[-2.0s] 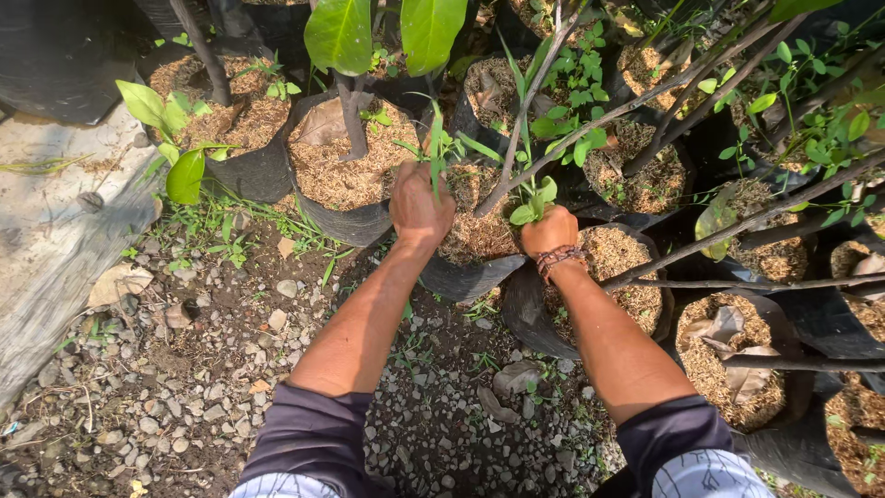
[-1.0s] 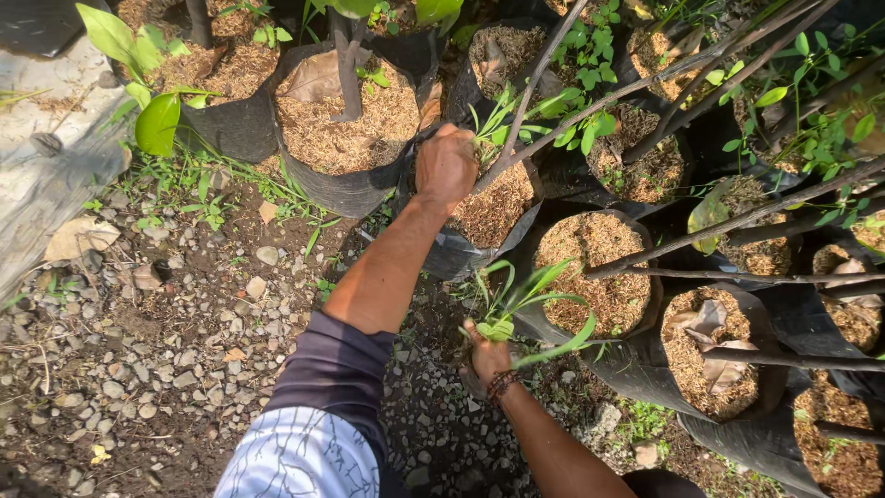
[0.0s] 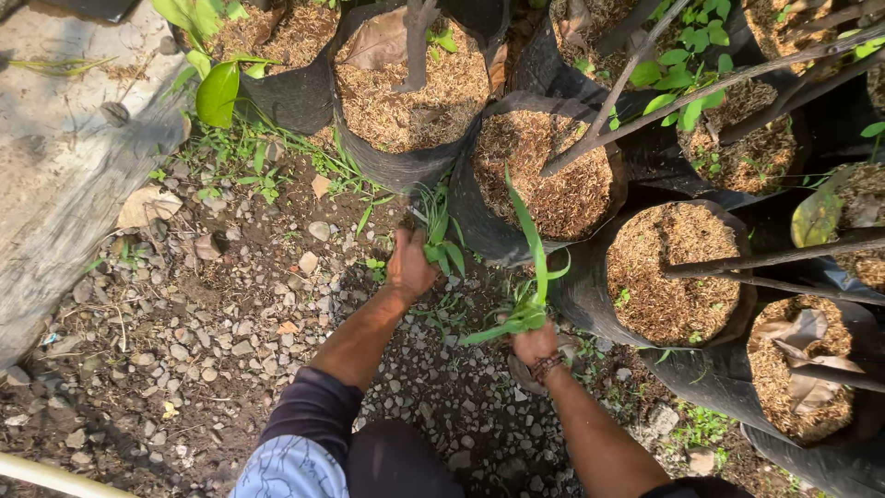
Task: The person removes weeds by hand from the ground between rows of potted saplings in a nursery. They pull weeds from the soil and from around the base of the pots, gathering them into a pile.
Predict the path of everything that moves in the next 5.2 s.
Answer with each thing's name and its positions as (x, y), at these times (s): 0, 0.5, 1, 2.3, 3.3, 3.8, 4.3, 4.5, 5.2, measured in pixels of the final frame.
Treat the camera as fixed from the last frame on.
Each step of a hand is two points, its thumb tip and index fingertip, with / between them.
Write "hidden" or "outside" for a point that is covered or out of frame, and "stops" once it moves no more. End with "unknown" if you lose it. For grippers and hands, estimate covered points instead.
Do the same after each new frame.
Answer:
bunch of long-bladed grass weeds: (530, 304) (531, 307) (558, 322) (402, 317) (545, 296) (546, 312) (523, 351) (517, 359) (566, 366)
small tuft of thin grass weeds: (438, 238) (429, 238) (443, 197) (386, 291) (485, 282) (523, 330) hidden hidden hidden
left hand: (435, 260)/(427, 229) (427, 245)/(436, 240) (442, 205)/(437, 195) (413, 307)/(411, 305) (492, 307)/(486, 309) (501, 354)/(507, 338) (536, 391)/(541, 386) (537, 413)/(533, 405) (535, 375)/(527, 363)
right hand: (503, 311)/(505, 309) (492, 316)/(494, 316) (519, 323)/(527, 326) (442, 323)/(444, 319) (516, 306)/(532, 304) (519, 327)/(524, 323) (511, 388)/(507, 369) (508, 403)/(515, 390) (575, 395)/(581, 389)

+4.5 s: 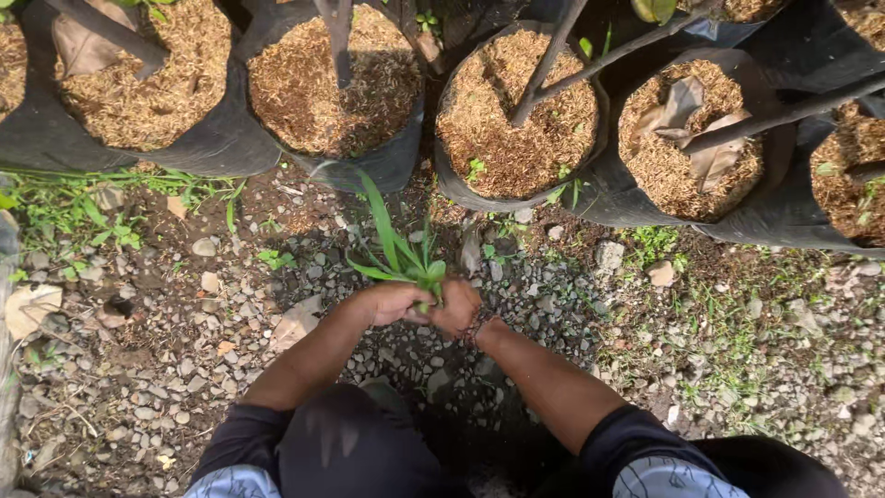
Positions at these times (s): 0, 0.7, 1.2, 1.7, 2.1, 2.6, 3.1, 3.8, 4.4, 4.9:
bunch of long-bladed grass weeds: (409, 263) (470, 245) (479, 217) (810, 331) hidden hidden hidden hidden hidden hidden
left hand: (439, 300)/(445, 295) (428, 268)/(425, 261) (437, 269)/(432, 259) (465, 262)/(455, 247) (527, 258)/(511, 244) (491, 281)/(476, 259) (475, 271)/(461, 249) (478, 270)/(466, 251) (568, 306)/(549, 283) (582, 278)/(575, 254)
right hand: (419, 305)/(428, 290) (486, 267)/(494, 259) (516, 237)/(514, 229) (874, 365)/(861, 358) (683, 286)/(684, 269) (552, 186)/(556, 199) (533, 220)/(536, 220) (584, 233)/(577, 231) (682, 220)/(678, 217) (735, 203)/(733, 196)

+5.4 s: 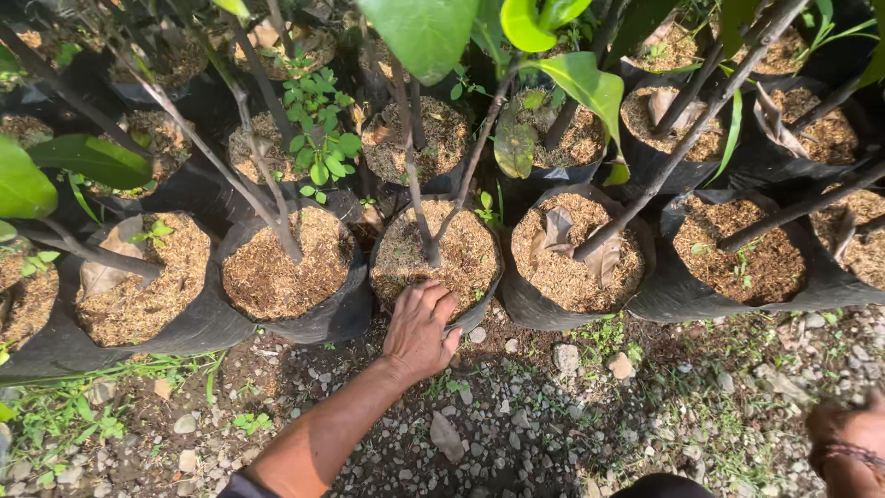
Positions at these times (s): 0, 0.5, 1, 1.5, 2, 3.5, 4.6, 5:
branching weed with a yellowed leaf: (523, 131) (523, 131) (523, 131) (527, 112) (500, 118) (523, 261) (550, 292) (613, 335)
weed sprig with small oval leaves: (318, 131) (318, 131) (318, 131) (318, 131) (318, 131) (318, 131) (307, 62) (357, 90)
left hand: (459, 332)/(454, 297) (449, 319)/(432, 278) (443, 298)/(427, 273) (442, 296)/(425, 270) (445, 300)/(429, 273) (369, 222)/(346, 203) (337, 71)/(294, 75) (351, 92)/(326, 92)
right hand: (807, 405)/(814, 401) (484, 209)/(480, 202) (454, 190)/(451, 188) (496, 150)/(493, 149) (491, 112)/(511, 84) (491, 264)/(495, 287) (500, 298)/(500, 319) (553, 326)/(552, 347)

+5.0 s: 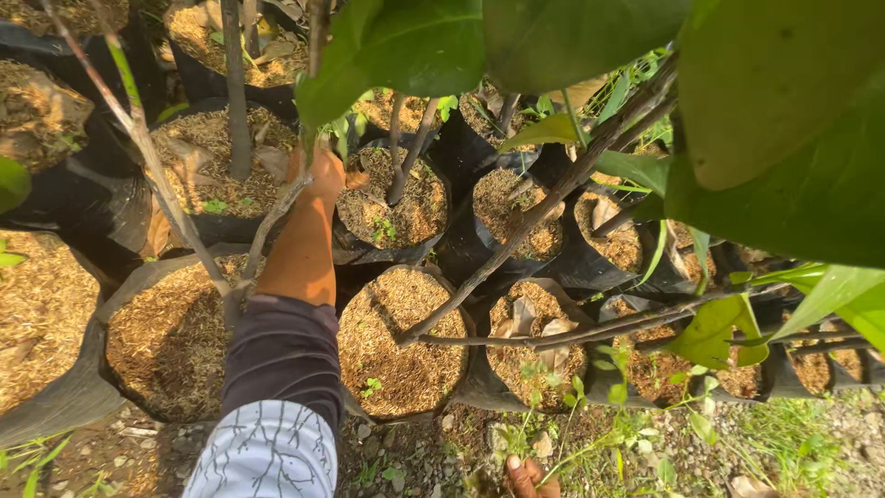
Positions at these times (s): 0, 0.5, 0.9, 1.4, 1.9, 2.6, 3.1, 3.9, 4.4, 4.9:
branching weed with a yellowed leaf: (553, 436) (544, 391) (526, 405) (620, 451) outside hidden hidden hidden hidden hidden
weed sprig with small oval leaves: (336, 131) (368, 215) (450, 412) outside outside hidden hidden hidden hidden hidden
left hand: (337, 140)/(303, 128) (361, 262)/(369, 265) (453, 468)/(458, 457) outside outside/(469, 489) outside outside outside outside outside
right hand: (514, 435)/(512, 458) (502, 402)/(511, 427) (460, 479)/(450, 464) outside outside (422, 483)/(417, 424) outside/(323, 490) outside outside outside

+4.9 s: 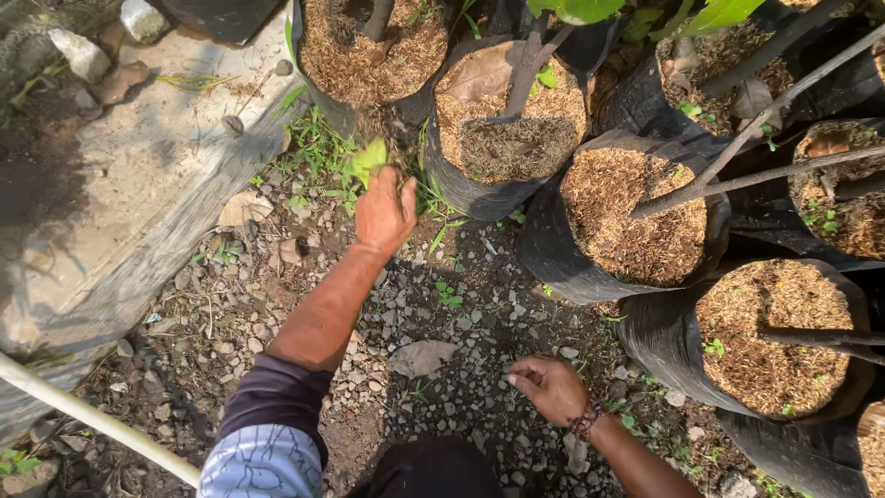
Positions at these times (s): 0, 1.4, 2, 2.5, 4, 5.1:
broad-leaved weed bunch: (371, 160) (397, 231) (379, 222) (382, 270) (349, 173) (350, 162)
tiny green weed seedling: (447, 295) (447, 295) (447, 295) (455, 302) (513, 323) (528, 349)
left hand: (415, 184)/(392, 172) (379, 175)/(374, 178) (366, 168)/(361, 161) (361, 220)/(355, 218) (322, 118)/(315, 116) (320, 97)/(315, 95)
right hand: (514, 381)/(513, 376) (509, 349)/(505, 347) (444, 307)/(448, 274) (459, 306)/(451, 302) (499, 327)/(495, 326) (513, 351)/(511, 352)

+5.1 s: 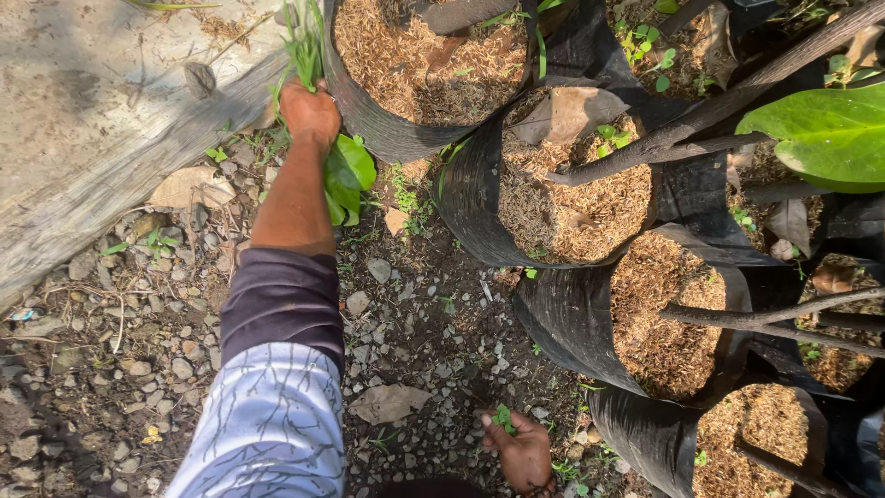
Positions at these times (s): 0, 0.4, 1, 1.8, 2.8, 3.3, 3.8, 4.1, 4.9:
broad-leaved weed bunch: (339, 159) (346, 188) (334, 191) (351, 249) outside outside outside outside hidden
tiny green weed seedling: (503, 418) (514, 418) (506, 423) (524, 459) outside hidden hidden hidden hidden
left hand: (321, 72)/(314, 65) (342, 172)/(331, 139) (334, 195)/(322, 195) (418, 234)/(404, 202) outside outside outside outside outside
right hand: (488, 418)/(484, 416) (498, 420)/(494, 417) (492, 424)/(488, 421) (508, 460)/(504, 459) outside outside outside outside outside

